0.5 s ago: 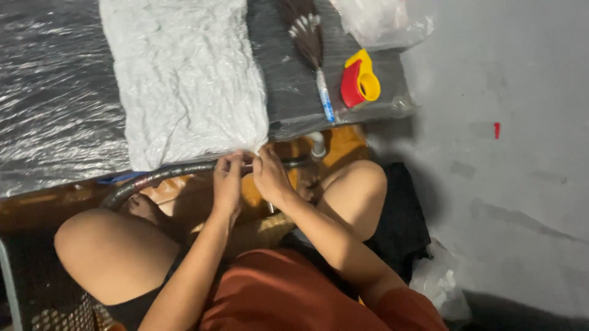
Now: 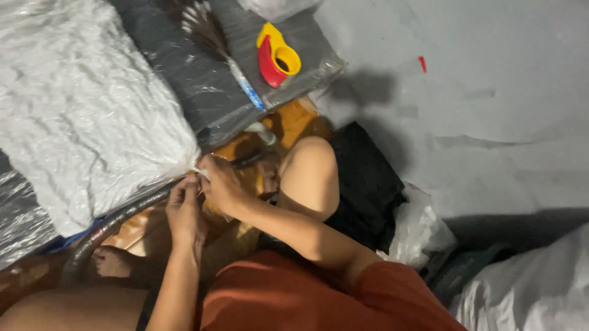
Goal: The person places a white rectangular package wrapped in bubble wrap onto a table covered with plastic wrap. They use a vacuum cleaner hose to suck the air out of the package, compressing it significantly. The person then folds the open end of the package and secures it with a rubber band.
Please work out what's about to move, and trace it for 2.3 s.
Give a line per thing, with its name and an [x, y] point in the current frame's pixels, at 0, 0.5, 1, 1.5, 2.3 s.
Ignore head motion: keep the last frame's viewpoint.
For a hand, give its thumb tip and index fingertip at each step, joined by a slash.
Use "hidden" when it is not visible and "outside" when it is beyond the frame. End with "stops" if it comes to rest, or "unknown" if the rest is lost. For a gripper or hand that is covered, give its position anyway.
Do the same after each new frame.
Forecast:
white package in clear plastic bag: [92, 115] [113, 126] [132, 138] [151, 142] [150, 147]
left hand: [194, 178]/[194, 178] [189, 173]/[195, 174] [188, 179]/[192, 174] [180, 173]/[187, 169] [173, 173]/[179, 171]
right hand: [202, 178]/[198, 167] [202, 187]/[198, 176] [210, 220]/[205, 209] [474, 168]/[474, 169] outside

